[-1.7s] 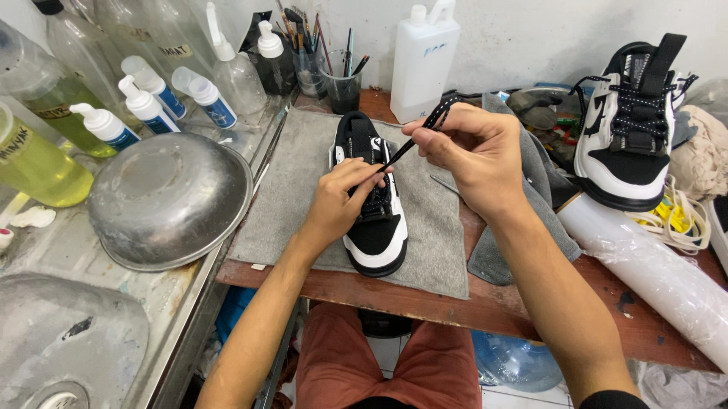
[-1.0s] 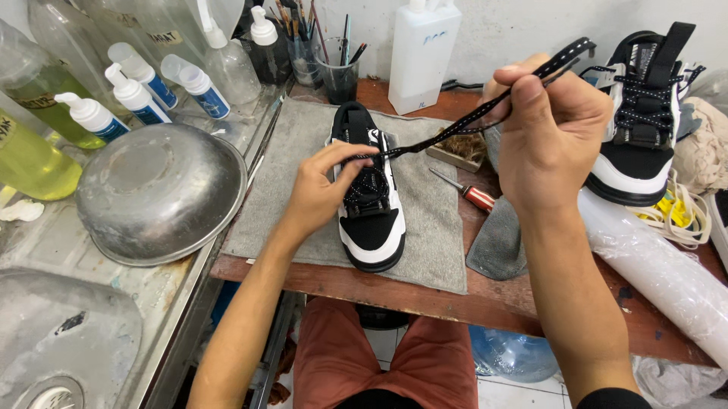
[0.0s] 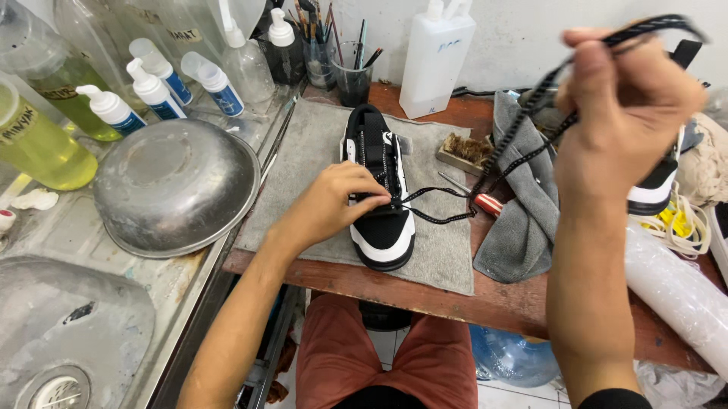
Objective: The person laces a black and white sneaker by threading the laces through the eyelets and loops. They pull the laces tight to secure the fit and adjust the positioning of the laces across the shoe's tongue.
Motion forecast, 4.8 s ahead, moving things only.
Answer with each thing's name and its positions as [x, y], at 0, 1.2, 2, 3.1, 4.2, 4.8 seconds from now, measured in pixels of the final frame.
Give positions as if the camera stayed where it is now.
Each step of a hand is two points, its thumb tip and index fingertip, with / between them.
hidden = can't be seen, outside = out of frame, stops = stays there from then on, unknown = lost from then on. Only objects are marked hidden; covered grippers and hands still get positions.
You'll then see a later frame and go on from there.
black dotted shoelace: [491, 165] [498, 171] [495, 174] [455, 166] [412, 120] [445, 177]
left hand: [387, 202]/[387, 200] [339, 192]/[361, 154] [363, 160]/[365, 162] [375, 181]/[396, 162] [235, 116]/[236, 101] [351, 180]/[369, 165]
right hand: [589, 39]/[570, 35] [597, 38]/[578, 36] [674, 39]/[650, 35] [449, 95]/[453, 100] [506, 74]/[485, 78] [467, 81]/[462, 80]

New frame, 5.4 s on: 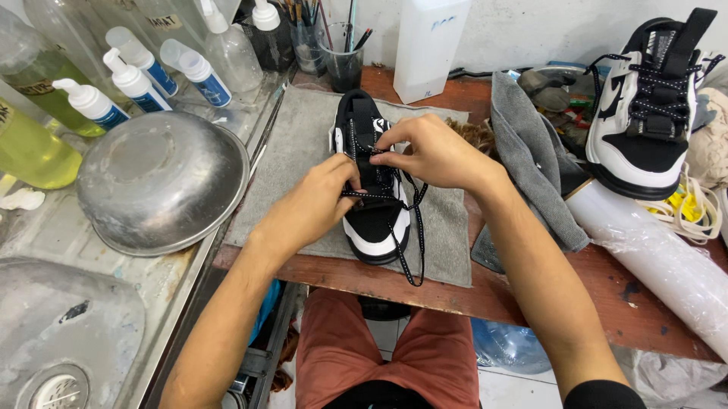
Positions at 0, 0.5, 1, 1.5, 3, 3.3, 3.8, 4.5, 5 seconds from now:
black dotted shoelace: [407, 199] [408, 197] [407, 198] [411, 195] [412, 184] [428, 175] [416, 184] [409, 203] [396, 136]
left hand: [348, 200]/[354, 191] [351, 195]/[352, 193] [340, 197]/[355, 174] [348, 182]/[348, 182] [378, 134]/[359, 110] [391, 182]/[385, 161] [365, 182]/[373, 162] [365, 169]/[372, 166] [347, 146]/[355, 178]
right hand: [376, 159]/[366, 157] [379, 161]/[373, 156] [380, 164]/[374, 157] [378, 163]/[371, 158] [399, 98]/[389, 111] [480, 50]/[469, 65] [395, 167]/[386, 150] [389, 165]/[390, 157] [427, 123]/[423, 108]

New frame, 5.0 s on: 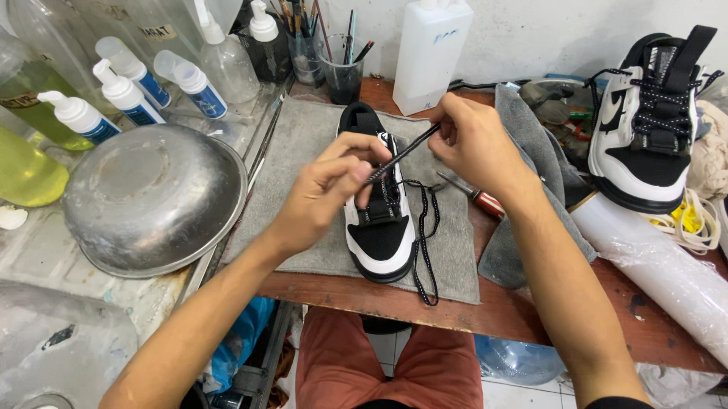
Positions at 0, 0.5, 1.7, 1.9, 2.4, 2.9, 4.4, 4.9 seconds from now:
black dotted shoelace: [407, 153] [419, 171] [377, 164] [382, 173] [408, 186] [422, 195] [410, 219] [381, 190]
left hand: [362, 168]/[369, 200] [366, 155]/[344, 144] [372, 169]/[384, 168] [373, 171]/[375, 177] [394, 211]/[391, 211] [390, 199]/[392, 171] [387, 200]/[388, 169] [183, 87]/[181, 78]
right hand: [434, 138]/[431, 123] [425, 133]/[427, 122] [383, 187]/[372, 150] [375, 189]/[370, 151] [426, 144]/[422, 134] [419, 138]/[424, 129] [390, 198]/[386, 184] [406, 191]/[412, 194]

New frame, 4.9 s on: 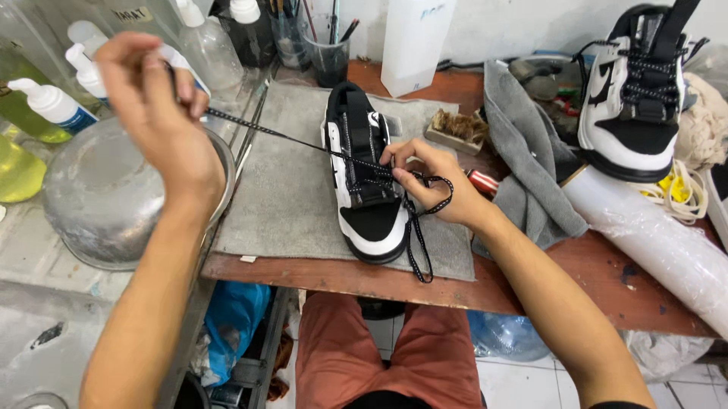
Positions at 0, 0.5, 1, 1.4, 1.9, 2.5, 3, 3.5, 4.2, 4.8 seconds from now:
black dotted shoelace: [370, 166] [380, 176] [371, 172] [367, 172] [367, 173] [351, 164] [396, 154] [402, 162] [310, 167] [373, 158]
left hand: [157, 61]/[153, 50] [326, 140]/[326, 146] [342, 168]/[342, 141] [337, 177]/[339, 161] [337, 176]/[334, 173] [298, 158]/[287, 165] [375, 184]/[390, 168] [371, 162]/[388, 154] [251, 90]/[251, 74] [346, 170]/[348, 165]
right hand: [395, 168]/[402, 171] [394, 176]/[397, 174] [388, 170]/[387, 166] [388, 166]/[385, 162] [396, 161]/[401, 174] [382, 173]/[375, 160] [421, 124]/[418, 114] [476, 119]/[477, 99] [371, 181]/[364, 172] [424, 132]/[430, 138]

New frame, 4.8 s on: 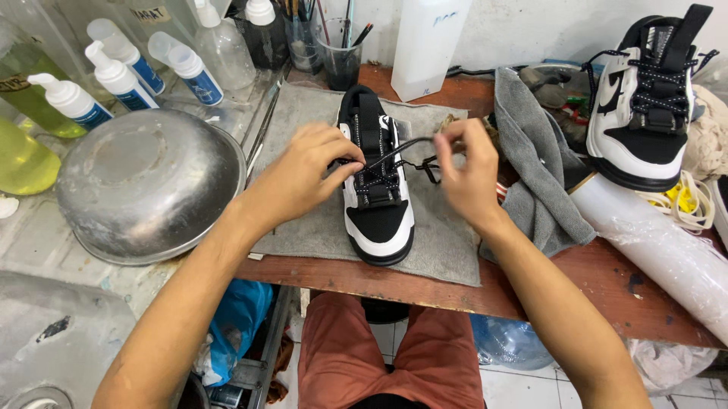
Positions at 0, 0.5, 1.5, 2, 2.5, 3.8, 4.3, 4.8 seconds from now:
black dotted shoelace: [387, 159] [381, 171] [386, 170] [386, 165] [394, 156] [373, 179] [341, 188] [346, 193]
left hand: [360, 170]/[362, 165] [371, 167]/[379, 162] [365, 158]/[373, 156] [353, 142]/[365, 139] [361, 144]/[370, 141] [313, 113]/[322, 102] [346, 176]/[353, 166] [352, 184]/[351, 181]
right hand: [437, 135]/[443, 141] [384, 184]/[384, 180] [398, 177]/[389, 180] [429, 163]/[427, 172] [430, 162]/[430, 178] [418, 190]/[411, 169] [369, 180]/[366, 176] [362, 180]/[361, 179]

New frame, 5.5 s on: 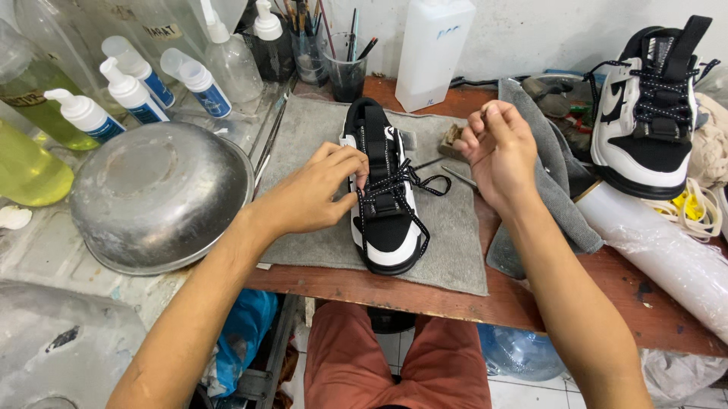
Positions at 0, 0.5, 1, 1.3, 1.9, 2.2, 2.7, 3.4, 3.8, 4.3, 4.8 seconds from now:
black dotted shoelace: [398, 180] [390, 192] [393, 186] [403, 180] [400, 168] [398, 179] [391, 186] [385, 187] [392, 177] [387, 188] [386, 184]
left hand: [356, 199]/[356, 190] [394, 232]/[370, 194] [373, 181]/[370, 178] [369, 191]/[371, 180] [356, 187]/[352, 184] [353, 202]/[349, 193] [350, 193]/[343, 190] [351, 178]/[355, 183] [351, 200]/[355, 189] [361, 188]/[358, 188] [374, 187]/[372, 183]
right hand: [491, 106]/[487, 107] [393, 179]/[410, 173] [414, 154]/[419, 176] [500, 105]/[484, 134] [482, 110]/[467, 130] [521, 96]/[512, 135] [439, 137]/[443, 147] [396, 185]/[412, 190] [431, 145]/[438, 166] [428, 146]/[436, 152] [388, 187]/[390, 157]

